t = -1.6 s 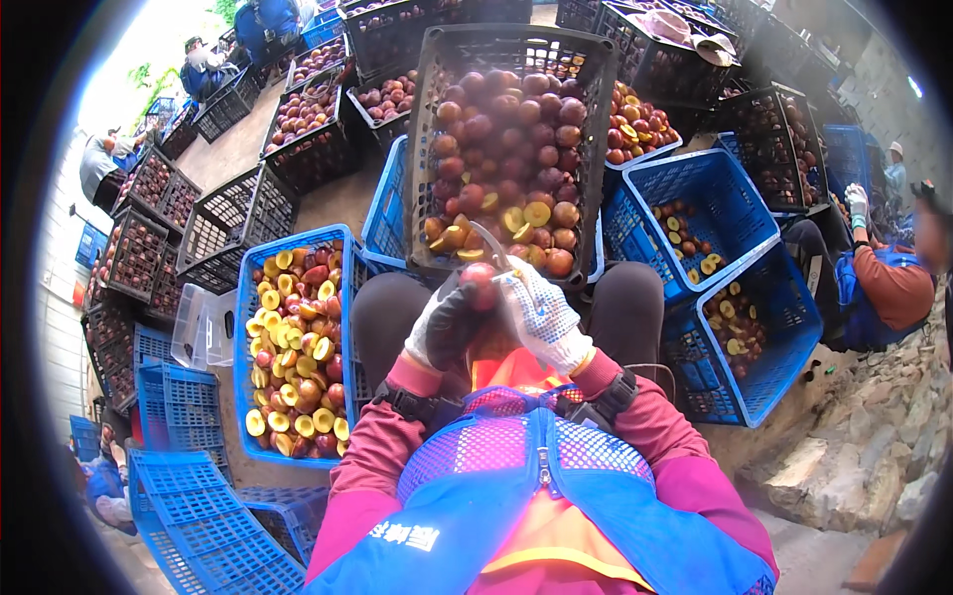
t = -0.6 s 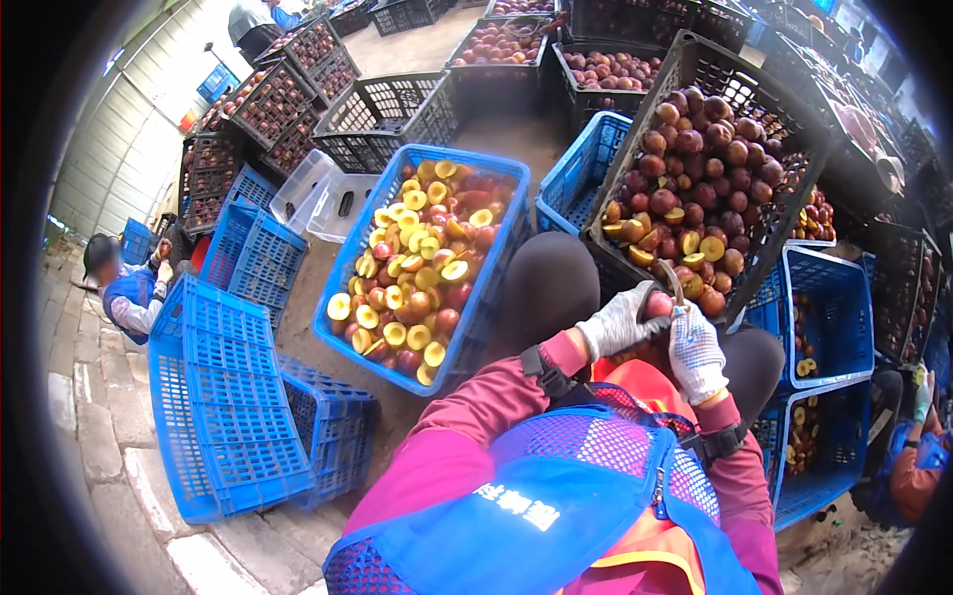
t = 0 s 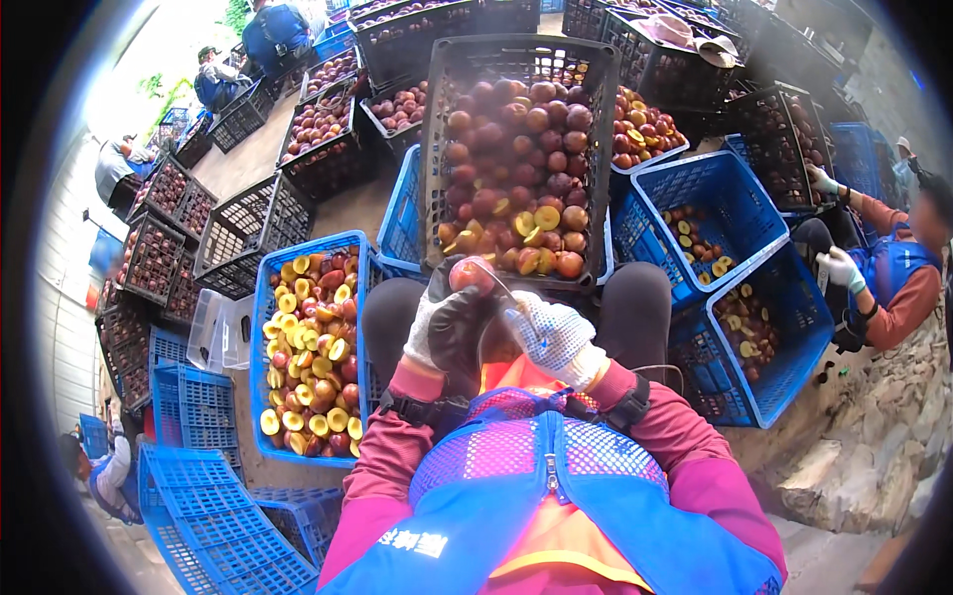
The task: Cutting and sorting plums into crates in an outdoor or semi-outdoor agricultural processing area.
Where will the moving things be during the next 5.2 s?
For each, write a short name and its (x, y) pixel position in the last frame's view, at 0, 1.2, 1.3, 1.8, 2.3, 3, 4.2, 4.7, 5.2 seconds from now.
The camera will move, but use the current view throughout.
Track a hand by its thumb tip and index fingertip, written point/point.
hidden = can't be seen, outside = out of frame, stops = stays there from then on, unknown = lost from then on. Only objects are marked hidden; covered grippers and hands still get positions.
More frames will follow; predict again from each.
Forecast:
curved knife with red handle: (506, 293) (498, 304) (497, 309) (499, 284) (502, 256) (481, 300) (555, 262) (529, 248) (545, 275)
red plum: (471, 277) (476, 283) (479, 286) (480, 288) (483, 293) hidden (530, 285) (329, 308) (397, 244)
left hand: (476, 293)/(470, 259) (467, 278)/(476, 284) (463, 277)/(481, 290) (455, 274)/(481, 292) (462, 277)/(482, 280) (449, 285)/(478, 298) (450, 253)/(477, 257) (322, 299)/(331, 297) (325, 336)/(311, 331)
right hand: (508, 318)/(514, 303) (497, 326)/(510, 325) (502, 331)/(513, 330) (506, 332)/(514, 323) (489, 290)/(494, 277) (460, 310)/(479, 296) (536, 271)/(527, 288) (506, 272)/(504, 267) (526, 294)/(527, 301)

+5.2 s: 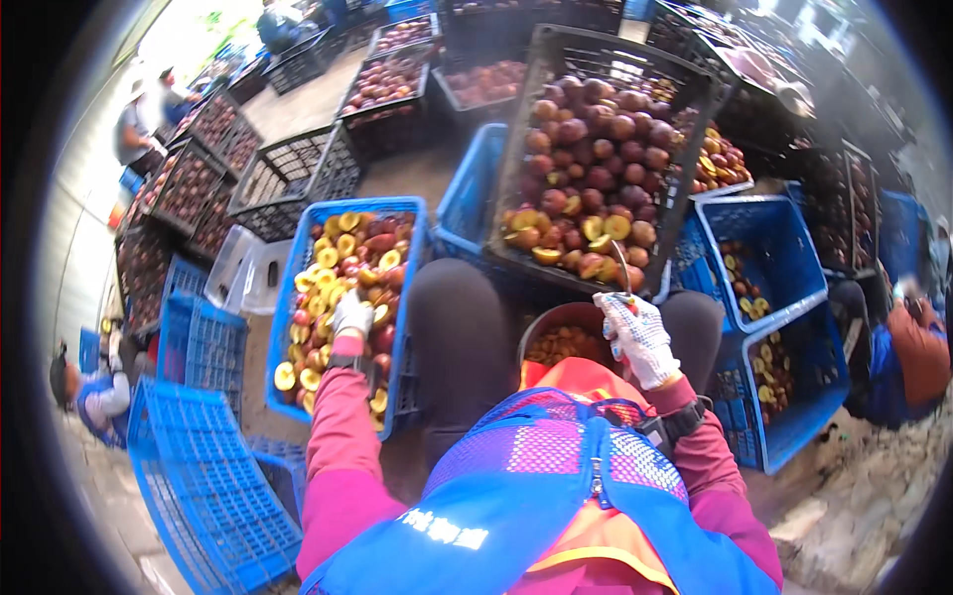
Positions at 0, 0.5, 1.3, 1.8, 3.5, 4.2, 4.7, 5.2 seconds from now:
curved knife with red handle: (627, 289) (643, 301) (655, 254) (593, 263) (587, 285) (588, 312) (576, 313) (572, 315)
red plum: (478, 222) (559, 181) hidden hidden hidden hidden hidden hidden
red plum: hidden hidden (588, 214) (566, 283) (546, 275) (566, 287) (548, 280) (557, 284)
left hand: (365, 299)/(350, 290) (550, 178)/(542, 164) (584, 196)/(595, 205) (573, 284)/(581, 271) (543, 274)/(559, 262) (575, 285)/(573, 272) (558, 279)/(544, 265) (532, 266)/(557, 296)
right hand: (605, 303)/(603, 310) (625, 313)/(618, 319) (648, 283)/(639, 263) (588, 290)/(594, 261) (587, 312)/(587, 292) (578, 327)/(587, 330) (571, 335)/(579, 333) (584, 335)/(589, 315)

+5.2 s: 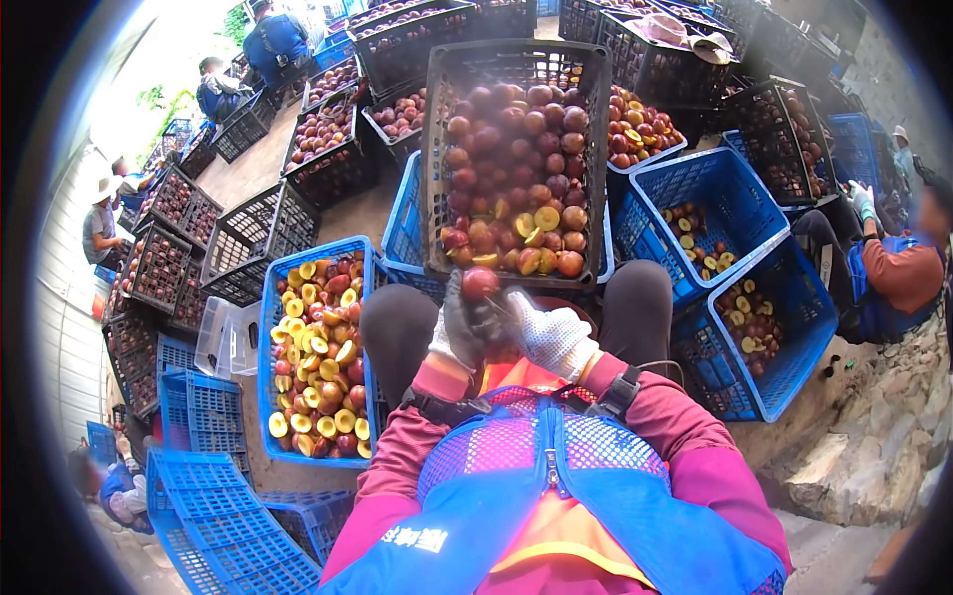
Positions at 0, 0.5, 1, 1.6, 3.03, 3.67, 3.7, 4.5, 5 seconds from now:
curved knife with red handle: (500, 309) (561, 218) (509, 286) (487, 303) (505, 351) (517, 289) (512, 288) (517, 322) (503, 347)
red plum: (479, 284) (481, 261) (487, 278) (494, 299) (500, 317) (503, 299) (501, 303) (498, 320) (496, 331)
left hand: (452, 273)/(482, 295) (467, 255)/(487, 255) (504, 300)/(508, 289) (526, 320)/(540, 297) (518, 342)/(522, 308) (499, 274)/(519, 297) (500, 279)/(519, 300) (514, 310)/(523, 315) (523, 355)/(531, 343)
right hand: (516, 325)/(516, 306) (526, 249)/(526, 235) (478, 298)/(497, 294) (491, 303)/(510, 290) (505, 326)/(509, 306) (495, 301)/(514, 297) (495, 304)/(513, 300) (491, 323)/(505, 306) (489, 328)/(502, 314)

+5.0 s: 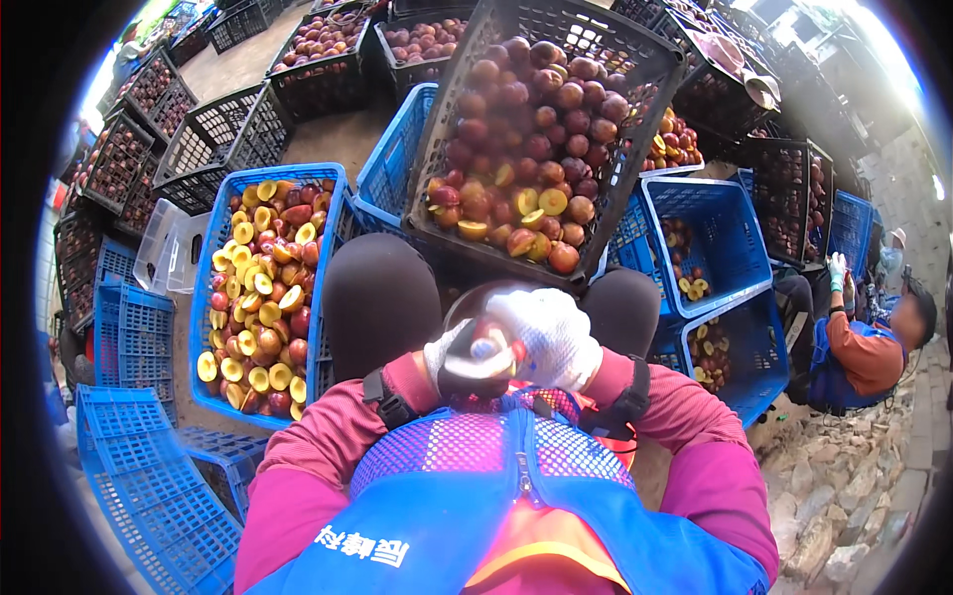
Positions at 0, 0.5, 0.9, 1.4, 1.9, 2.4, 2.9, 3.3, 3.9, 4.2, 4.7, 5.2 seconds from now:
curved knife with red handle: (500, 361) (584, 215) (655, 238) (668, 234) (673, 232) (656, 227) (576, 231) (529, 248) (526, 276) (535, 295) (523, 291) (516, 293)
red plum: (490, 335) (400, 265) hidden hidden hidden hidden hidden hidden hidden hidden hidden hidden
red plum: hidden hidden hidden hidden hidden (569, 154) (530, 247) (495, 272) (504, 291) (488, 268) (483, 262) (499, 277)
left hand: (513, 367)/(522, 352) (406, 288)/(413, 272) (254, 245)/(235, 244) (571, 211)/(575, 180) (538, 181)/(531, 151) (573, 147)/(564, 140) (508, 239)/(535, 233) (480, 268)/(508, 260) (513, 302)/(516, 287) (501, 290)/(489, 246) (447, 259)/(482, 248) (494, 275)/(506, 256)
right hand: (490, 336)/(506, 321) (567, 236)/(566, 223) (655, 228)/(629, 231) (670, 231)/(645, 234) (670, 231)/(650, 233) (646, 235)/(639, 228) (577, 265)/(567, 234) (525, 280)/(526, 252) (519, 298)/(524, 288) (533, 309)/(539, 297) (517, 321)/(523, 300) (507, 322)/(513, 313)

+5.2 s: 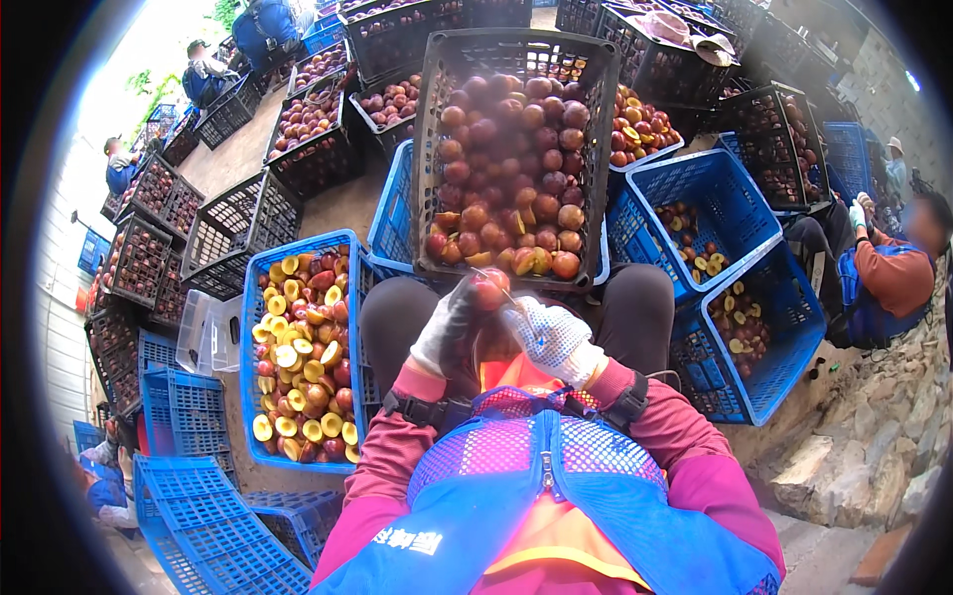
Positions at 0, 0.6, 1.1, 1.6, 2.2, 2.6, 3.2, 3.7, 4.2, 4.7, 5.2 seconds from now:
curved knife with red handle: (511, 300) (506, 309) (503, 315) (549, 227) (513, 291) (493, 285) (483, 308) (512, 326) (470, 377) (486, 268) (444, 274)
red plum: (488, 289) (481, 287) (478, 292) (472, 284) hidden hidden hidden hidden (465, 351) (398, 313) (310, 335)
left hand: (481, 287)/(492, 271) (481, 282)/(471, 273) (456, 277)/(479, 297) (456, 276)/(475, 282) (467, 285)/(492, 294) (488, 299)/(501, 306) (496, 345)/(503, 326) (504, 345)/(507, 346) (477, 334)/(489, 321) (406, 316)/(419, 314) (309, 337)/(305, 312)
right hand: (509, 327)/(513, 319) (504, 335)/(511, 330) (512, 331)/(514, 316) (519, 269)/(519, 254) (475, 303)/(489, 300) (470, 308)/(495, 307) (465, 320)/(492, 312) (476, 338)/(493, 319) (456, 352)/(454, 325) (465, 303)/(460, 300) (417, 296)/(416, 282)

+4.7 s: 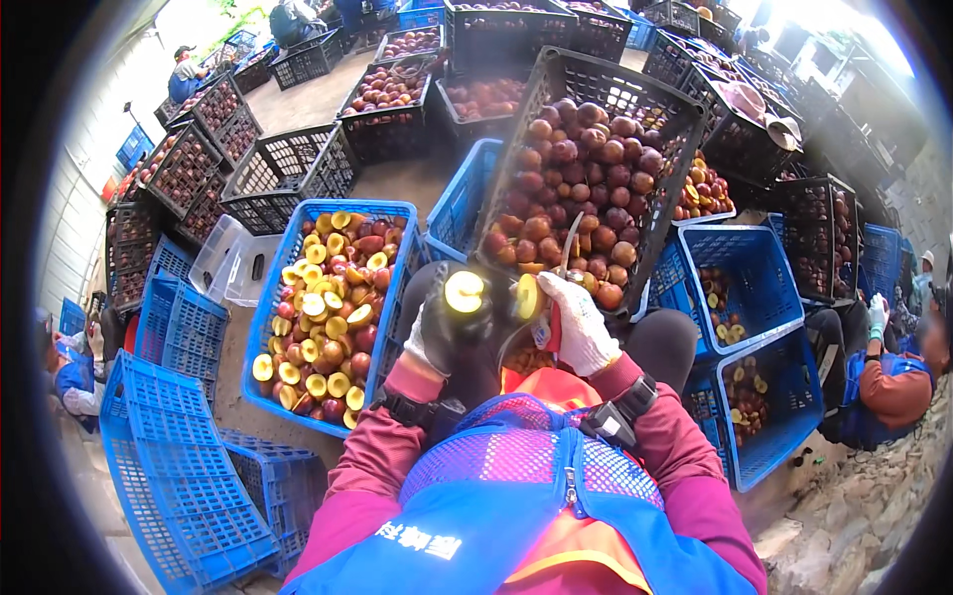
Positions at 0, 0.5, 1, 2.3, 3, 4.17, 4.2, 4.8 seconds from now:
curved knife with red handle: (563, 274) (531, 266) (585, 333) (638, 281) (592, 253) (583, 265) (580, 263) (556, 282)
red plum: (465, 292) (370, 285) (411, 207) hidden hidden hidden hidden hidden
pale red plum: hidden hidden hidden (583, 263) (521, 288) (532, 287) (533, 288) (540, 303)
left hand: (475, 295)/(482, 299) (374, 286)/(367, 263) (412, 197)/(406, 196) (571, 244)/(595, 255) (498, 262)/(529, 265) (548, 298)/(548, 269) (549, 301)/(548, 270) (546, 297)/(556, 293)
right hand: (535, 300)/(528, 296) (500, 278)/(498, 266) (574, 336)/(573, 337) (636, 302)/(643, 285) (587, 285)/(582, 268) (579, 290)/(576, 272) (575, 290)/(571, 271) (554, 306)/(554, 287)

